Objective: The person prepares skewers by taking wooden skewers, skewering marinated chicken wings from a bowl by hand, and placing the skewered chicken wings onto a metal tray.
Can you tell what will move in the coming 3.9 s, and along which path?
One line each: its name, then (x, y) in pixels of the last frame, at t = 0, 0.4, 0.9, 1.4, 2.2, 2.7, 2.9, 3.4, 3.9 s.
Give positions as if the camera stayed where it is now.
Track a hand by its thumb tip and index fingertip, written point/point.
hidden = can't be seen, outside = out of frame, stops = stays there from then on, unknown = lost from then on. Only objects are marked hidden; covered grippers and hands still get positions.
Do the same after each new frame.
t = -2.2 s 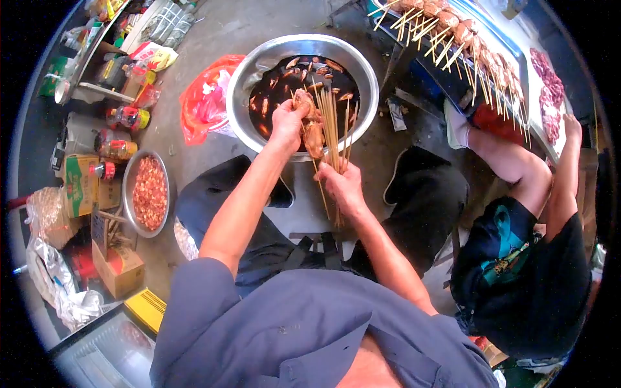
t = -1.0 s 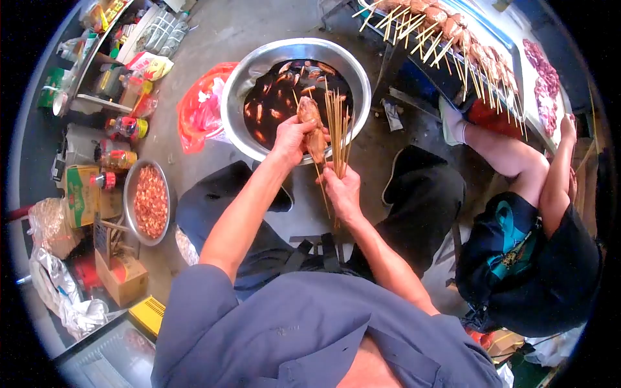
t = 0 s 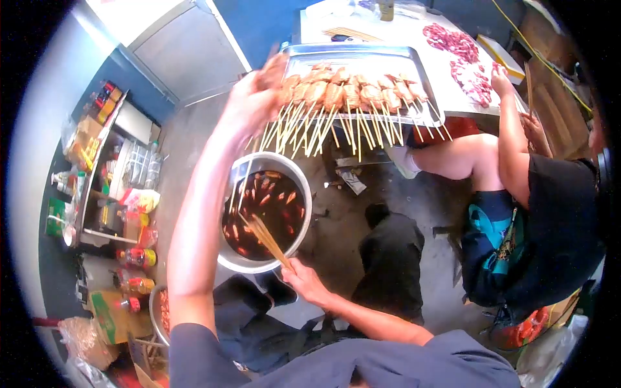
bundle of wooden skewers: (275, 247) (290, 243) (302, 242) (301, 243) (292, 251) (294, 252) (294, 252) (296, 251) (299, 249)
double skewer of chicken wings: (269, 85) (366, 88) hidden hidden hidden hidden hidden hidden hidden
marinated chicken wing: hidden hidden hidden hidden (250, 233) (249, 225) (247, 223) (256, 224) (269, 230)
left hand: (278, 100)/(281, 86) (381, 84)/(371, 83) (231, 202)/(229, 201) (254, 234)/(251, 230) (242, 223)/(248, 225) (246, 223)/(248, 219) (241, 220)/(245, 216) (251, 221)/(253, 218) (268, 229)/(267, 223)
right hand: (286, 268)/(288, 266) (299, 264)/(302, 270) (302, 262)/(303, 260) (298, 263)/(300, 263) (292, 269)/(294, 270) (294, 268)/(295, 269) unknown

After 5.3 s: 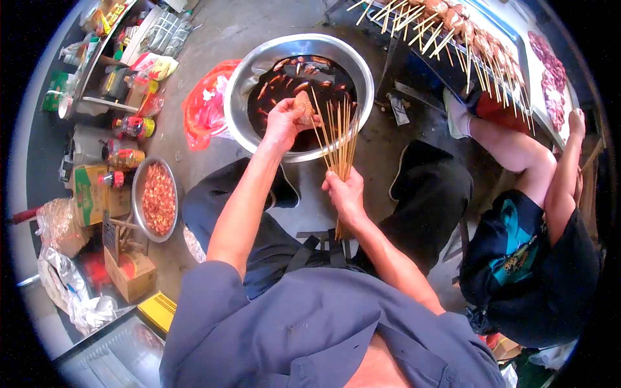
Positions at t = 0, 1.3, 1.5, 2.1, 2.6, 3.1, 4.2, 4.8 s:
bundle of wooden skewers: (341, 155) (339, 151) (337, 152) (337, 152) (335, 154) (336, 155) (339, 145) (340, 142)
marinated chicken wing: (304, 110) (315, 132) (313, 132) (313, 132) (308, 134) (308, 134) (316, 132) (307, 114)
marinated chicken wing: hidden (290, 113) (287, 101) (292, 95) (278, 94) (279, 94) (301, 107) (287, 87)
left hand: (302, 105)/(302, 101) (288, 108)/(290, 103) (286, 96)/(287, 92) (289, 104)/(287, 91) (267, 85)/(278, 82) (276, 85)/(282, 84) (306, 104)/(313, 105) (301, 101)/(307, 103)
right hand: (329, 173)/(329, 175) (329, 166)/(328, 168) (328, 169)/(327, 169) (328, 169)/(326, 169) (324, 173)/(324, 173) (326, 173)/(325, 175) (329, 160)/(328, 160) (333, 160)/(330, 164)

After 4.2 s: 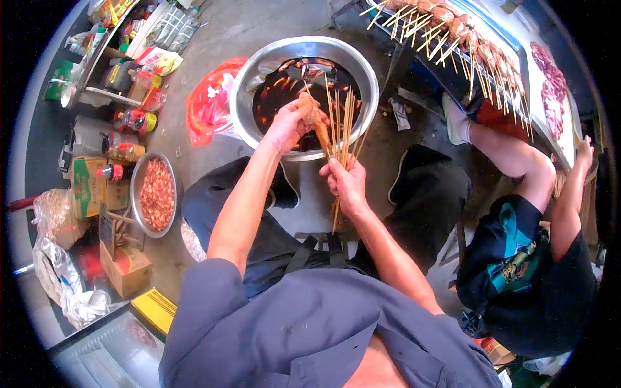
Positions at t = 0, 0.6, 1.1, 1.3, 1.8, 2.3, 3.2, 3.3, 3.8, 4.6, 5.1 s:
bundle of wooden skewers: (343, 145) (344, 143) (343, 152) (344, 153) (345, 156) (351, 154) (350, 151) (350, 151) (350, 152) (354, 150) (362, 142)
marinated chicken wing: (321, 132) (313, 114) (282, 95) (280, 92) (281, 95) (289, 102) (297, 114) (297, 114) (301, 118) (325, 142) (330, 130)
marinated chicken wing: (307, 107) (294, 87) (260, 80) (257, 78) (261, 76) (271, 79) (279, 85) (280, 87) (287, 89) (318, 110) (322, 91)
left hand: (312, 104)/(319, 105) (307, 101)/(313, 103) (280, 88)/(285, 86) (275, 85)/(279, 81) (280, 87)/(284, 85) (289, 93)/(291, 90) (276, 83)/(292, 84) (277, 83)/(292, 84) (289, 86)/(298, 89) (325, 114)/(330, 114) (332, 101)/(334, 99)
right hand: (333, 161)/(332, 161) (336, 161)/(333, 164) (334, 175)/(335, 174) (334, 176)/(337, 173) (334, 177)/(336, 178) (335, 176)/(336, 178) (335, 173)/(334, 174) (334, 172)/(334, 174) (336, 173)/(335, 174) (336, 166)/(336, 167) (345, 160)/(343, 160)

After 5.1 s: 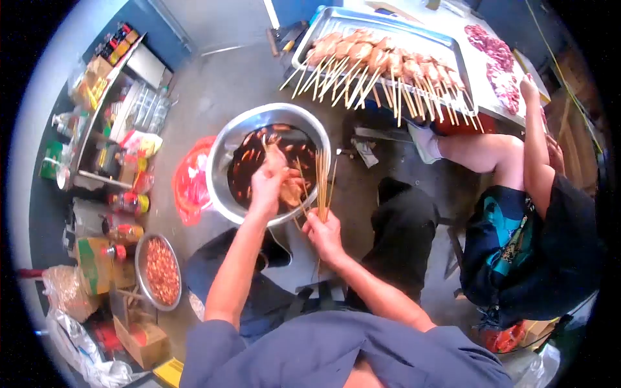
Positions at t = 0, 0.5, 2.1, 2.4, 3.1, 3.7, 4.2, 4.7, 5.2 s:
bundle of wooden skewers: (322, 194) (316, 196) (251, 187) (234, 194) (240, 192) (245, 181) (244, 180) (250, 178) (289, 192)
marinated chicken wing: (276, 160) (335, 15) hidden hidden hidden hidden hidden hidden hidden
left hand: (286, 167)/(287, 164) (326, 26)/(326, 24) (270, 194)/(270, 191) (263, 184)/(267, 181) (275, 184)/(272, 176) (266, 169)/(277, 172) (260, 167)/(277, 161) (273, 179)/(284, 169) (256, 176)/(254, 165)
right hand: (311, 214)/(310, 214) (308, 219)/(307, 221) (259, 213)/(258, 206) (251, 215)/(250, 207) (254, 208)/(254, 202) (262, 198)/(261, 191) (263, 199)/(259, 191) (270, 199)/(266, 191) (292, 216)/(296, 218)

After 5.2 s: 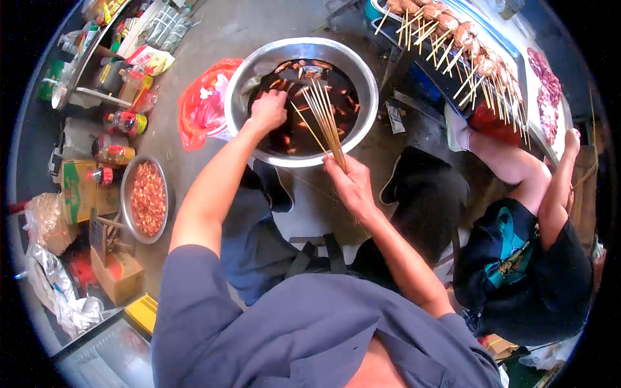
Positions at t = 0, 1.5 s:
bundle of wooden skewers: (330, 136) (348, 170)
left hand: (284, 109)/(285, 97) (303, 115)/(306, 103)
right hand: (329, 163)/(329, 167) (338, 193)/(335, 187)

